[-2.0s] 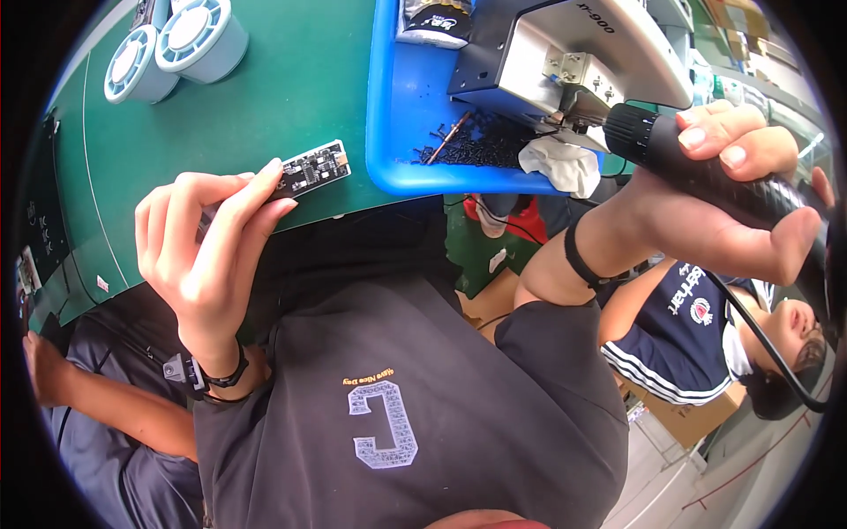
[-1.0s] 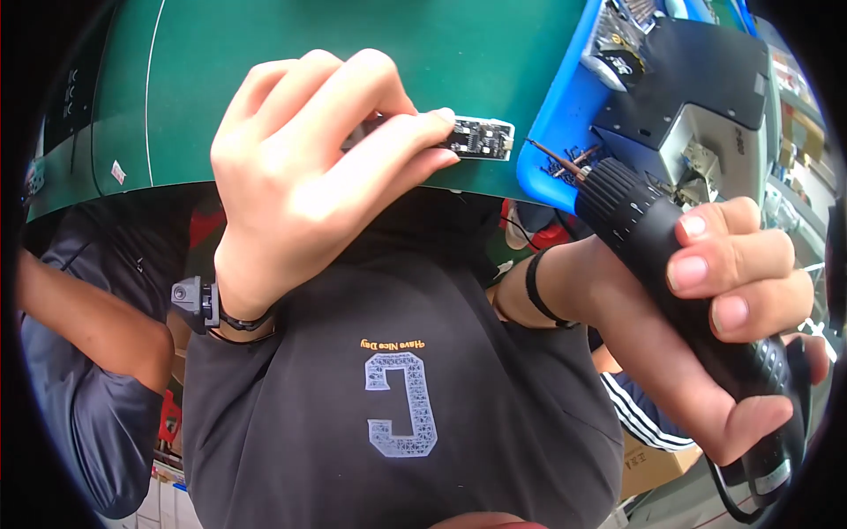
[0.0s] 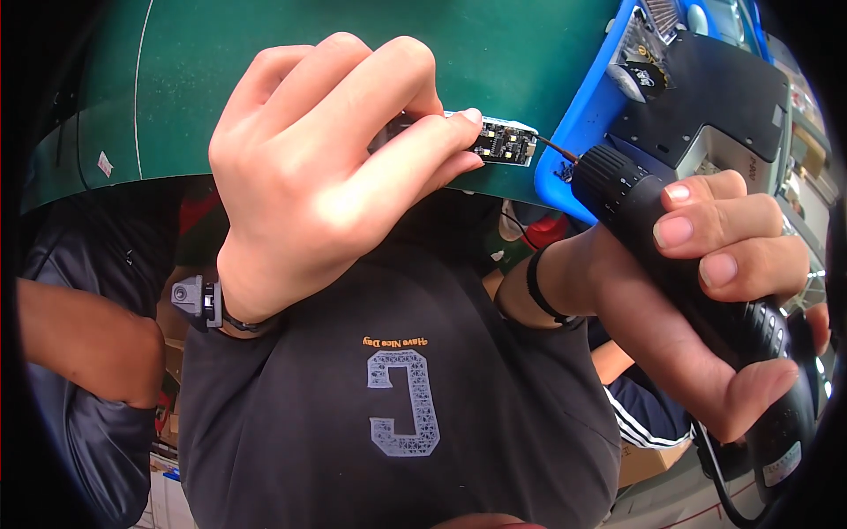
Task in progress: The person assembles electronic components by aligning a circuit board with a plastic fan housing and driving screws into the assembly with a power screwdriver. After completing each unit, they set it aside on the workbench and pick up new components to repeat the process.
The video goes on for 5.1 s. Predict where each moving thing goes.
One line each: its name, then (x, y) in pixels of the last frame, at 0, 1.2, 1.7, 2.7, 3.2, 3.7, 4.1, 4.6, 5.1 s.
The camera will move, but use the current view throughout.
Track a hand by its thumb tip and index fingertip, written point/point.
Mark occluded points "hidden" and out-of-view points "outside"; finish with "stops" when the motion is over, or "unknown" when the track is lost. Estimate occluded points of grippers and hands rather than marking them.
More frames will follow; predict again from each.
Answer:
black electric screwdriver: (701, 284) (746, 317) (732, 287) (672, 318) (657, 317) (654, 341) (733, 322) (743, 315) (682, 331)
light blue fan housing with circuit board: (413, 132) (435, 126) (395, 127) (406, 135) (393, 139) (412, 137) (391, 138) (376, 136) (394, 136)
left hand: (445, 151)/(463, 115) (435, 139)/(465, 106) (396, 142)/(418, 109) (451, 155)/(473, 117) (440, 162)/(462, 124) (420, 158)/(444, 125) (399, 156)/(421, 121) (371, 134)/(396, 90) (409, 153)/(381, 58)
right hand: (760, 432)/(812, 311) (772, 379)/(786, 321) (782, 344)/(784, 281) (721, 470)/(784, 366) (718, 459)/(779, 331) (697, 481)/(745, 397) (768, 382)/(770, 320) (798, 384)/(782, 327) unknown

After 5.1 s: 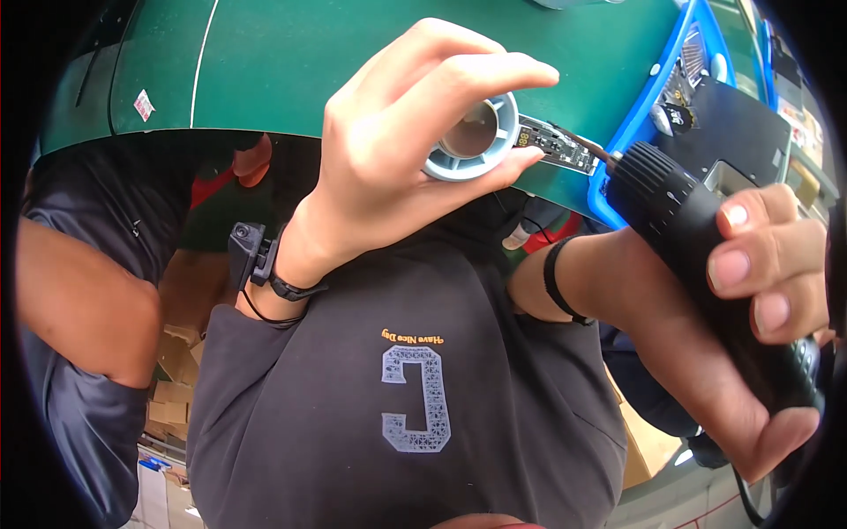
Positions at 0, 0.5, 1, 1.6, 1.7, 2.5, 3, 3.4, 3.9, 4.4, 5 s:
black electric screwdriver: (721, 284) (736, 256) (720, 224) (724, 198) (720, 213) (706, 294) (707, 313) (747, 368) (759, 339) (761, 328) (760, 368)
light blue fan housing with circuit board: (516, 134) (539, 143) (523, 141) (535, 183) (527, 158) (556, 167) (553, 163) (542, 142) (559, 147) (529, 136) (562, 156)
left hand: (511, 149)/(534, 71) (533, 157)/(578, 87) (519, 154)/(565, 78) (533, 190)/(662, 170) (510, 160)/(635, 82) (544, 178)/(628, 78) (543, 171)/(639, 73) (499, 142)/(543, 109) (508, 132)/(557, 80) (482, 132)/(516, 66) (520, 157)/(564, 96)
right hand: (771, 422)/(779, 321) (792, 370)/(793, 269) (795, 298)/(788, 204) unknown

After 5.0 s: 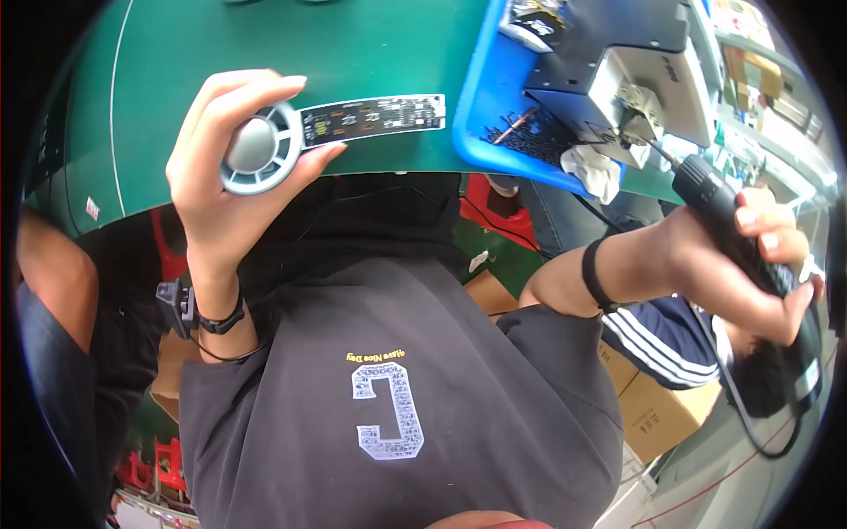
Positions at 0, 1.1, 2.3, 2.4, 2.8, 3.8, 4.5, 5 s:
black electric screwdriver: (754, 251) (702, 254) (363, 214) (356, 225) (216, 311) (724, 290) (754, 268) (721, 306)
light blue fan housing with circuit board: (328, 124) (318, 117) (278, 143) (276, 146) (271, 149) (179, 66) stops
light blue fan housing with circuit board: hidden hidden hidden hidden hidden hidden outside (310, 175)
left hand: (326, 141)/(296, 82) (315, 133)/(280, 71) (301, 125)/(262, 109) (302, 129)/(263, 110) (274, 128)/(242, 107) outside outside (299, 207)/(327, 169)
right hand: (804, 306)/(806, 255) (785, 344)/(786, 271) (605, 507)/(310, 306) (593, 511)/(280, 309) outside/(99, 422) (756, 304)/(774, 273) (772, 259)/(756, 238) (769, 344)/(777, 314)

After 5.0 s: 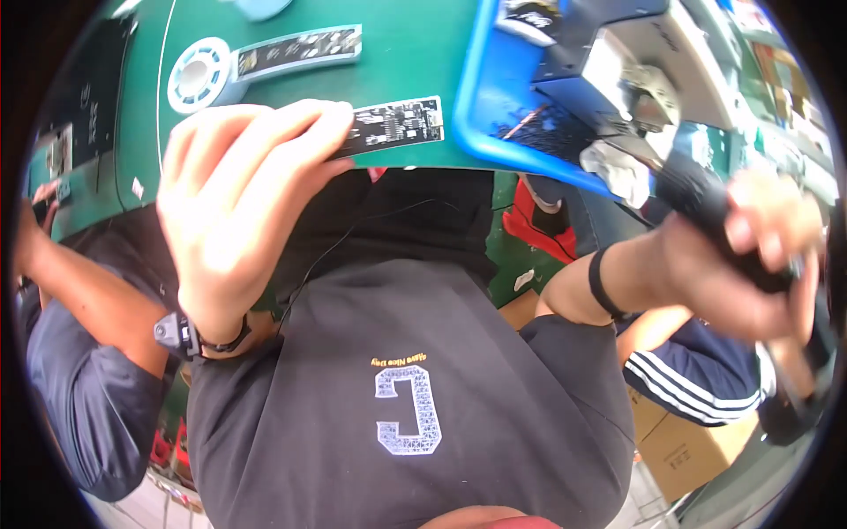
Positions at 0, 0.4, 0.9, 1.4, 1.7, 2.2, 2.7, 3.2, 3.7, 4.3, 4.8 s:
black electric screwdriver: (748, 251) (559, 179) (531, 92) (525, 83) (515, 66) (474, 49) (729, 240) (756, 159) (753, 169) (480, 223) (401, 193)
light blue fan housing with circuit board: (331, 132) (286, 162) (307, 147) (311, 149) (309, 143) (302, 147) (289, 138) (285, 129) (286, 142) (272, 147) (253, 155)
left hand: (316, 149)/(332, 108) (318, 167)/(304, 139) (339, 151)/(325, 124) (344, 152)/(329, 124) (342, 148)/(329, 120) (345, 145)/(325, 118) (314, 156)/(309, 124) (303, 140)/(294, 110) (309, 153)/(296, 127) (301, 155)/(285, 129) (294, 156)/(276, 128)
right hand: (809, 290)/(812, 246) (800, 338)/(713, 209) (676, 59)/(583, 77) (651, 53)/(579, 34) (625, 14)/outside outside (823, 307)/(817, 270) (810, 168)/(787, 153) (809, 164)/(781, 160) (652, 260)/(612, 118) (477, 173)/(384, 2)

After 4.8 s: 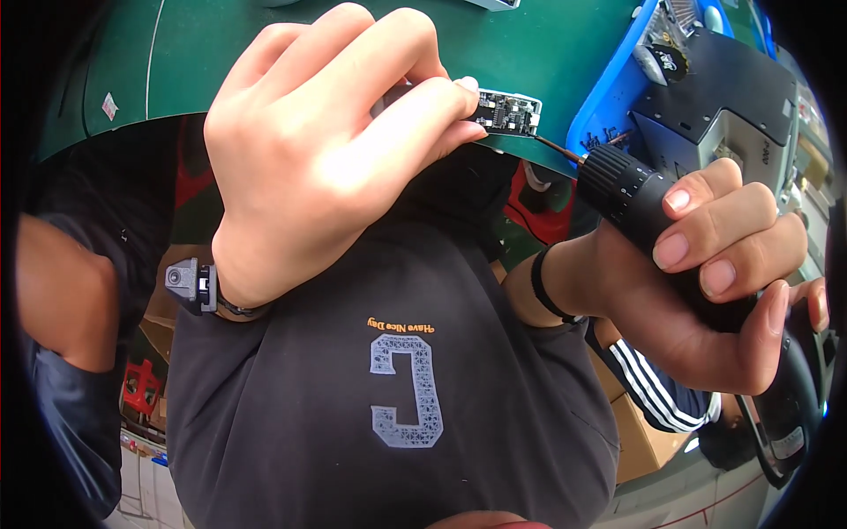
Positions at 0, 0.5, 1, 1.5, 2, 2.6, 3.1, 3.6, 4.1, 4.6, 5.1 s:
black electric screwdriver: (708, 284) (706, 290) (717, 295) (761, 331) (764, 257) (723, 264) (713, 224) (722, 229) hidden (814, 337) (820, 259)
light blue fan housing with circuit board: (404, 102) (400, 101) (421, 105) (465, 104) (469, 114) (486, 127) (475, 127) (488, 128) (746, 297) (619, 136) (588, 106)
left hand: (464, 122)/(475, 86) (458, 124)/(468, 88) (476, 126)/(493, 89) (461, 124)/(492, 98) (448, 112)/(463, 48) (484, 134)/(490, 51) (486, 137)/(502, 68) (489, 137)/(504, 78) (719, 275)/(767, 257) (587, 149)/(628, 82) (567, 121)/(592, 43)
right hand: (770, 328)/(801, 291) (756, 324)/(785, 299) (750, 306)/(775, 298) (785, 374)/(789, 359) (801, 276)/(786, 261) (791, 320)/(774, 291) (790, 263)/(768, 217) (795, 266)/(793, 218) unknown

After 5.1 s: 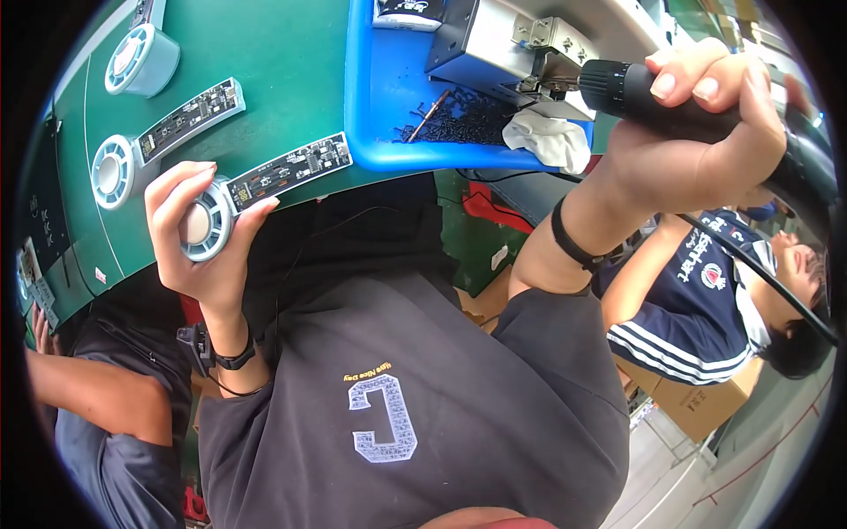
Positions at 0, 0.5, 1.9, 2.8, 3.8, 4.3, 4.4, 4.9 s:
black electric screwdriver: (721, 119) (648, 211) (204, 303) (140, 347) (636, 282) (748, 134) (752, 133) (739, 78)
light blue fan housing with circuit board: (254, 186) (241, 189) (215, 217) (205, 220) (148, 147) (148, 147) (148, 147) hidden
left hand: (271, 194)/(206, 168) (269, 189)/(211, 160) (250, 200)/(204, 185) (230, 191)/(189, 166) (167, 115)/(147, 67) unknown
right hand: (759, 100)/(741, 78) (770, 223)/(745, 156) (127, 362)/(58, 288) (122, 378)/(59, 353) (686, 266)/(680, 250) (781, 110)/(752, 104) (775, 95)/(752, 84) unknown

